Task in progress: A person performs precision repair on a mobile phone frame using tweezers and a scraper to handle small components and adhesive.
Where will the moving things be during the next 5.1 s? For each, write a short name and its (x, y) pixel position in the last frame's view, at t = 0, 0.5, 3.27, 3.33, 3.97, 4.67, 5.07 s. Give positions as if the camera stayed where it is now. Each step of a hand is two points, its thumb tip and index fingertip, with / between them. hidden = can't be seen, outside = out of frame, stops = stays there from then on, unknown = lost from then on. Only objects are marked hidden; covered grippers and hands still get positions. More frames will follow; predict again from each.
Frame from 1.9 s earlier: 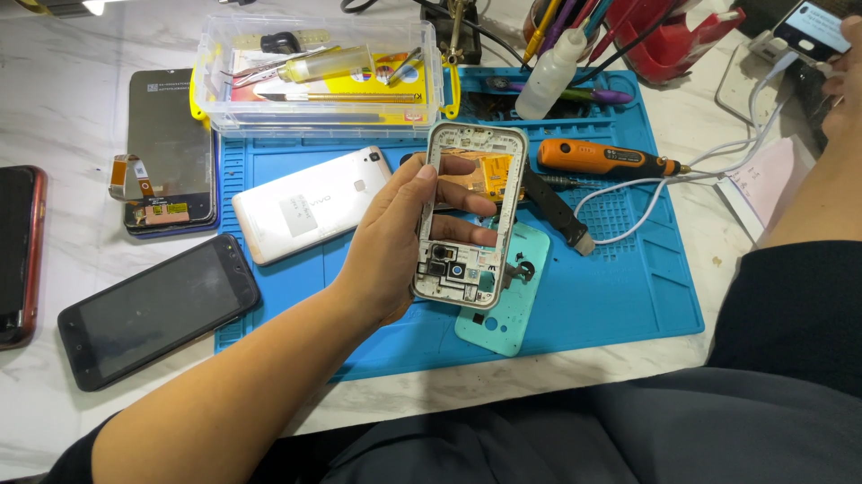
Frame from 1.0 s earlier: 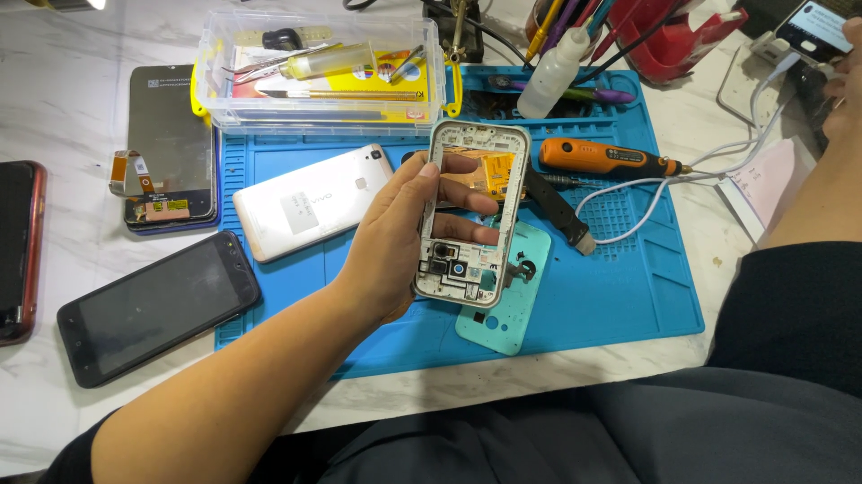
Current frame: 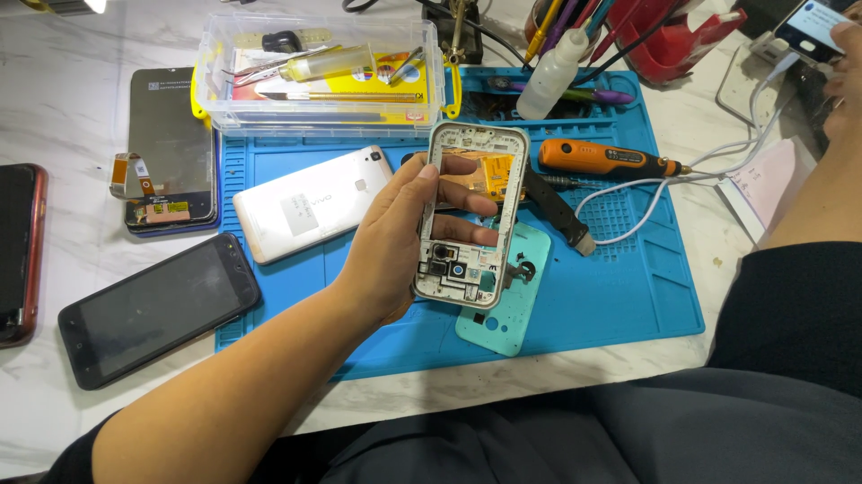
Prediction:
teal-edged phone midframe: (470, 215) (471, 216) (463, 186) (462, 189) (476, 205) (479, 222) (481, 222)
curved metal tweezers: hidden hidden (833, 23) (816, 28) (600, 232) (572, 304) (580, 296)
left hand: (431, 167)/(469, 172) (431, 169)/(469, 170) (429, 172)/(452, 136) (422, 163)/(454, 131) (402, 157)/(490, 152) (433, 179)/(493, 161) (434, 183)/(494, 161)
right hand: (834, 36)/(852, 38) (833, 34)/(841, 37) outside outside (522, 257)/(523, 229) (493, 292)/(527, 281) (509, 283)/(532, 274)

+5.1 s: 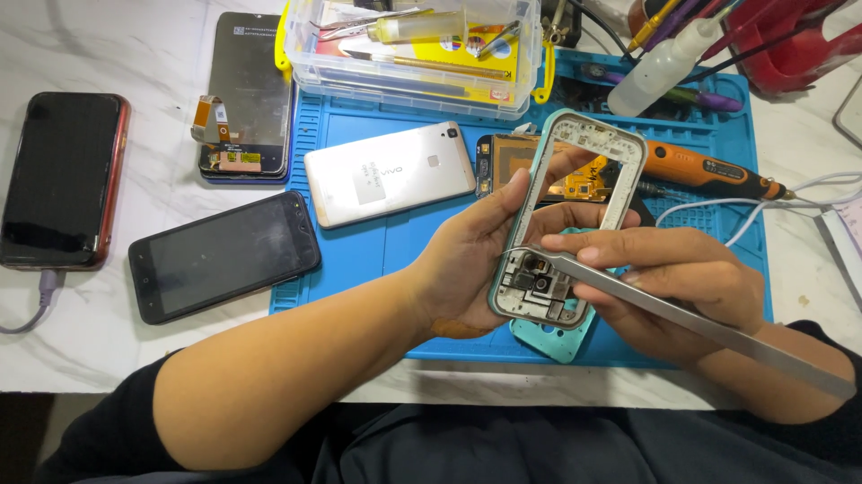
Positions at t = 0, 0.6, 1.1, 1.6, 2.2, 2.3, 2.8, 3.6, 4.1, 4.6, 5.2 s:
teal-edged phone midframe: (568, 219) (524, 207) (512, 206) (499, 217) (501, 218) (502, 218) (486, 202) (487, 221) (510, 201) (526, 199) (527, 201)
curved metal tweezers: (680, 319) (728, 215) (643, 266) (633, 273) (647, 253) (650, 243) (690, 287) (683, 311) (682, 262) (668, 275) (668, 275)
left hand: (527, 169)/(594, 154) (520, 149)/(563, 97) (520, 155)/(544, 101) (502, 149)/(544, 116) (505, 147)/(541, 119) (505, 147)/(539, 118) (479, 114)/(497, 100) (483, 128)/(504, 120) (531, 149)/(490, 154) (496, 193)/(553, 163) (496, 192)/(553, 167)
right hand: (591, 290)/(629, 286) (667, 223)/(695, 193) (608, 249)/(619, 244) (597, 257)/(622, 258) (565, 216)/(590, 211) (567, 214)/(595, 208) (612, 258)/(662, 243) (608, 287)/(652, 276) (606, 218)/(643, 225) (601, 225)/(638, 237) (600, 218)/(634, 240)

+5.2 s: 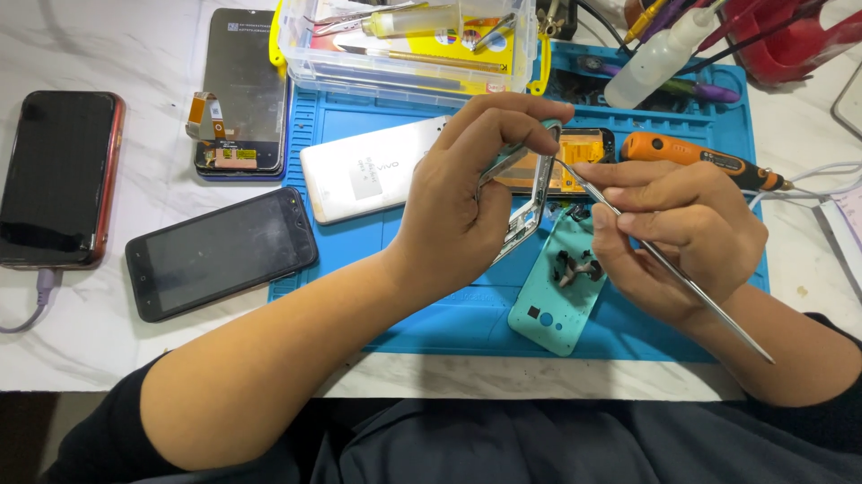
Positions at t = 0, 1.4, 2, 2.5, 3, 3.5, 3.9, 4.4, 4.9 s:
curved metal tweezers: (663, 261) (681, 250) (671, 260) (661, 251) (659, 252) (644, 246) (654, 221) (652, 211) (658, 208)
left hand: (489, 180)/(545, 153) (484, 182)/(545, 153) (477, 187)/(538, 155) (474, 184)/(533, 145) (474, 183)/(533, 146) (470, 179)/(527, 144) (472, 173)/(523, 140) (473, 177)/(526, 145) (474, 180)/(529, 147)
right hand: (594, 205)/(628, 226) (587, 209)/(614, 231) (566, 219)/(594, 236) (562, 213)/(591, 230) (562, 214)/(586, 234) (553, 216)/(574, 234) (557, 209)/(579, 217) (558, 208)/(581, 210) (558, 206)/(587, 210)

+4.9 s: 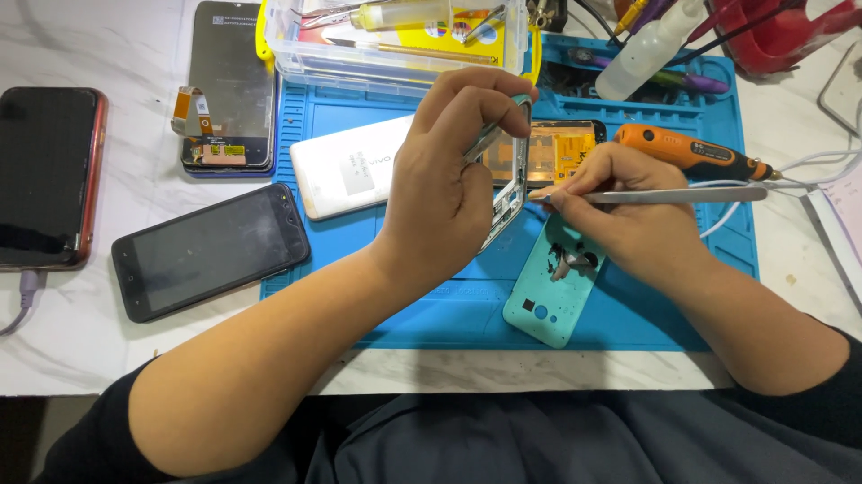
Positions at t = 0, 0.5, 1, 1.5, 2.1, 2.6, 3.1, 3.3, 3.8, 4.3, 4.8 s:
teal-edged phone midframe: (504, 171) (512, 150) (514, 140) (530, 149) (530, 151) (529, 147) (531, 148) (531, 149) (505, 136) stops
curved metal tweezers: (646, 198) (635, 218) (659, 217) (640, 239) (655, 230) (643, 232) (657, 217) (660, 220) (643, 207) (636, 202) (631, 215)
left hand: (462, 170)/(517, 136) (497, 187)/(520, 83) (515, 192)/(530, 107) (506, 203)/(544, 102) (508, 202)/(547, 106) (508, 202)/(539, 106) (507, 202)/(546, 102) (509, 202)/(544, 103) (502, 188)/(520, 98) (504, 187)/(521, 122) (499, 188)/(519, 111)
right hand: (548, 197)/(576, 201) (544, 206)/(567, 215) (568, 186)/(597, 191) (559, 197)/(577, 207) (563, 202)/(591, 210) (559, 197)/(578, 209) (566, 187)/(591, 191) (567, 188)/(591, 193) (549, 193)/(571, 204) (550, 186)/(571, 193) (543, 202)/(563, 209)

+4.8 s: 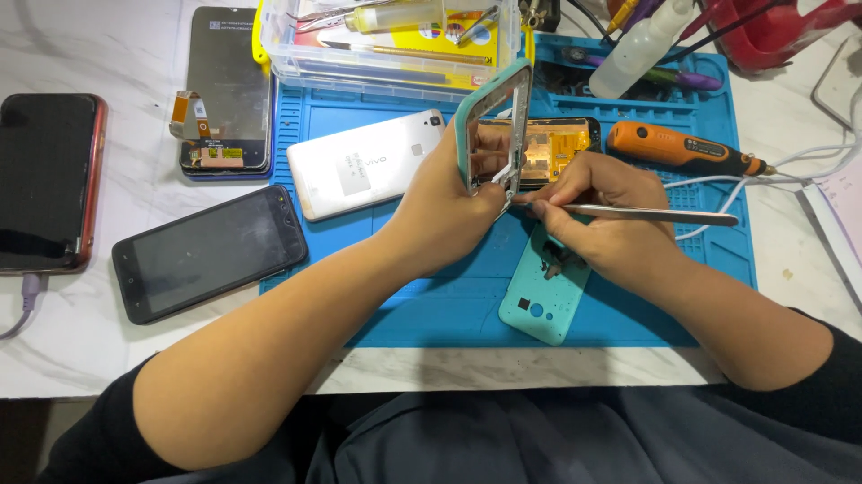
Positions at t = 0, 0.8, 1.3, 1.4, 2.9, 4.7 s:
curved metal tweezers: (625, 212) (617, 224) (619, 223) (636, 199) outside hidden
left hand: (494, 187)/(513, 112) (491, 184)/(511, 120) (500, 179)/(515, 116) (500, 182)/(512, 98) (513, 172)/(532, 131) (509, 171)/(524, 130)
right hand: (538, 201)/(558, 208) (528, 213)/(549, 220) (533, 199)/(560, 212) (552, 178)/(574, 183) outside outside

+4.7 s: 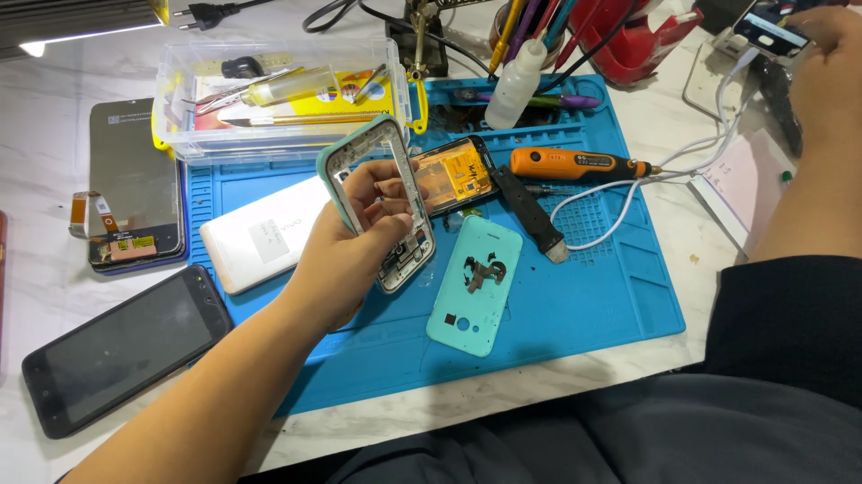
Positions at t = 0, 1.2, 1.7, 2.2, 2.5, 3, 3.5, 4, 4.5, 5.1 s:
teal-edged phone midframe: (379, 203) (376, 206) (378, 204) (387, 216) (395, 238) (422, 287) (409, 274) (410, 280) (387, 249) (383, 245)
curved metal tweezers: hidden hidden hidden hidden (612, 246) (589, 221) (608, 197) (546, 230) (596, 239) (582, 243)
left hand: (407, 220)/(415, 180) (406, 223)/(413, 185) (406, 221)/(416, 186) (407, 228)/(427, 186) (407, 252)/(461, 205) (430, 292)/(488, 256) (411, 280)/(474, 232) (406, 280)/(476, 238) (382, 251)/(440, 194) (377, 248)/(425, 191)

